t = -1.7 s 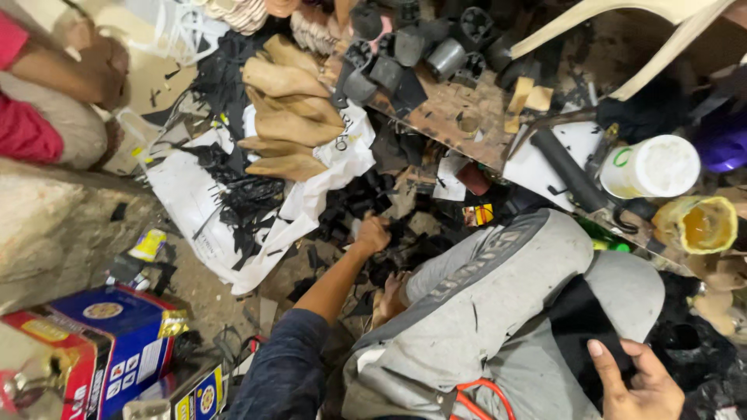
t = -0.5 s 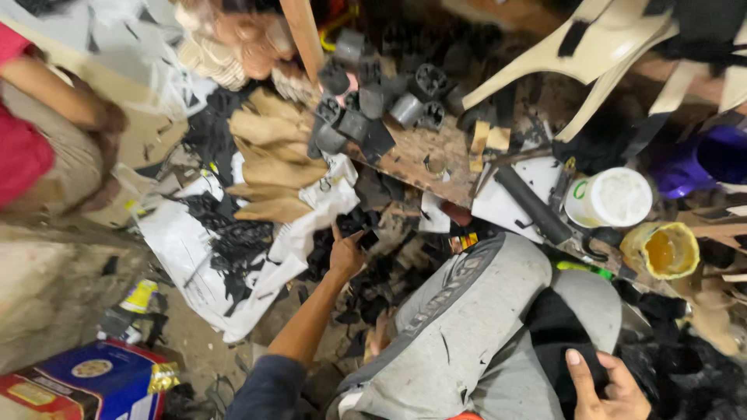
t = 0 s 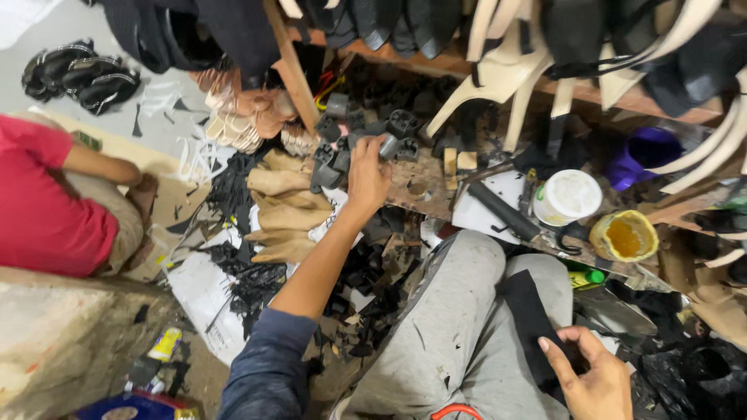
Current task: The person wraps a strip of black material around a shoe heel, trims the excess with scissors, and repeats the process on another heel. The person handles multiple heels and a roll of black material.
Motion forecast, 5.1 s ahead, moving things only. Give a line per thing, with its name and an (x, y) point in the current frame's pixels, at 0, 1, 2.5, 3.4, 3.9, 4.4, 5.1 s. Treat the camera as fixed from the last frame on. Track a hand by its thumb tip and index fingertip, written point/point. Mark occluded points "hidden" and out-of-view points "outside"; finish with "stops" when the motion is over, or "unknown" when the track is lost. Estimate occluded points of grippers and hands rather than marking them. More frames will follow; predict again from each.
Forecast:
black material strip: (535, 327) (543, 330) (527, 367) (525, 348) (520, 348) (519, 347) (523, 355)
dark gray block shoe heel: (385, 146) (453, 270) (455, 306) (464, 310) (462, 312) stops
left hand: (391, 156)/(389, 121) (466, 284)/(463, 248) (438, 283)/(464, 275) (465, 313)/(476, 272) (466, 316)/(477, 278) (472, 322)/(477, 278) (485, 341)/(480, 281)
right hand: (542, 339)/(556, 333) (559, 353)/(567, 340) (529, 345)/(534, 339) (520, 323)/(526, 321) (517, 322)/(520, 319) (512, 320)/(520, 321) (508, 320)/(512, 315)

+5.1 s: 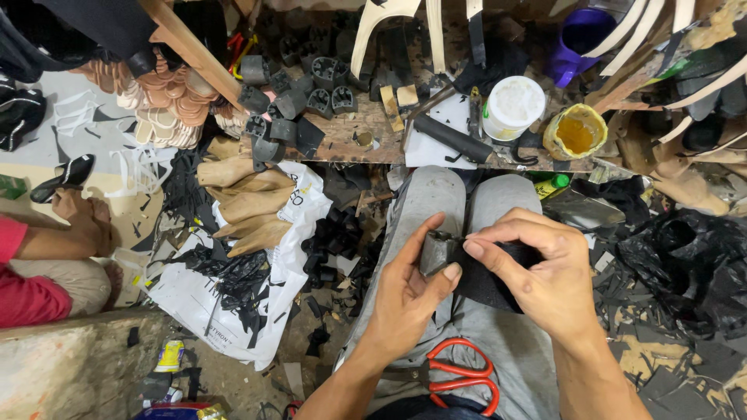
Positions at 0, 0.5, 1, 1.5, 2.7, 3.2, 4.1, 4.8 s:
black material strip: (493, 274) (492, 279) (487, 259) (513, 263) (516, 258) (510, 255) (520, 262) (535, 289)
dark gray block shoe heel: (439, 253) (440, 256) (436, 243) (449, 258) (460, 281) (457, 266) (462, 279) (458, 270)
left hand: (455, 271)/(441, 215) (459, 276)/(450, 226) (421, 236)/(441, 208) (468, 269)/(454, 229) (462, 297)/(459, 248) (454, 278)/(455, 222) (471, 309)/(438, 220) (477, 302)/(446, 244)
right hand: (472, 245)/(475, 240) (464, 244)/(466, 244) (483, 285)/(449, 257) (496, 265)/(511, 254) (499, 255)/(514, 245) (485, 251)/(496, 243) (483, 267)/(494, 261) (490, 282)/(502, 273)

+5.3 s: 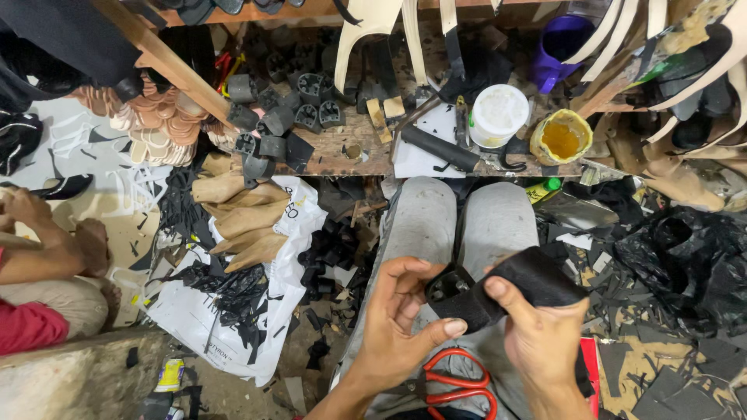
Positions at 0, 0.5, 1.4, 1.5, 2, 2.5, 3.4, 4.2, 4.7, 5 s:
black material strip: (523, 283) (526, 294) (505, 278) (504, 279) (497, 275) (476, 217) (490, 261) (505, 265) (491, 270) (498, 265)
dark gray block shoe heel: (458, 299) (460, 277) (445, 275) (443, 274) (436, 271) (422, 236) (438, 299) (435, 311) (433, 317) (433, 317)
red-handled scissors: (431, 387) (431, 387) (431, 387) (431, 387) (431, 387) (431, 387) (576, 262) (531, 368) (518, 364) (510, 362)
left hand: (458, 327)/(426, 263) (464, 316)/(438, 248) (451, 295)/(419, 229) (445, 289)/(417, 229) (415, 264)/(434, 233) (415, 231)/(413, 211) (438, 322)/(441, 270) (435, 341)/(453, 285) (433, 347)/(454, 290) (433, 351)/(455, 290)
right hand: (488, 281)/(504, 270) (473, 284)/(493, 264) (464, 268)/(474, 262) (461, 269)/(470, 264) (451, 266)/(458, 258) (486, 250)/(511, 276) (511, 284)/(535, 281) outside/(541, 350) (534, 415)/(535, 375) outside/(529, 371)

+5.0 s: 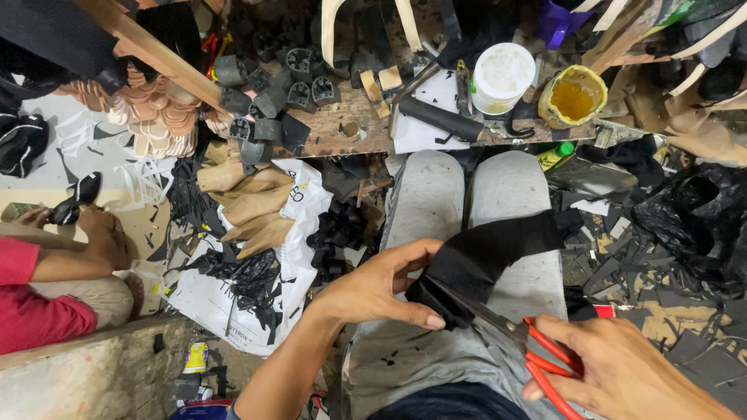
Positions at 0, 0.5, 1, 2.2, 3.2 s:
dark gray block shoe heel: (439, 296) (388, 252) (418, 257) (449, 262) (399, 231)
red-handled scissors: (522, 336) (501, 330) (462, 378) (462, 378) (501, 298)
left hand: (439, 331)/(460, 268) (399, 283)/(397, 234) (425, 289)/(417, 231) (401, 252)/(439, 237) (370, 234)/(381, 206)
right hand: (540, 393)/(541, 344) (522, 378)/(525, 356) (471, 289)/(476, 263) (480, 232)/(445, 219) (488, 326)/(503, 313)

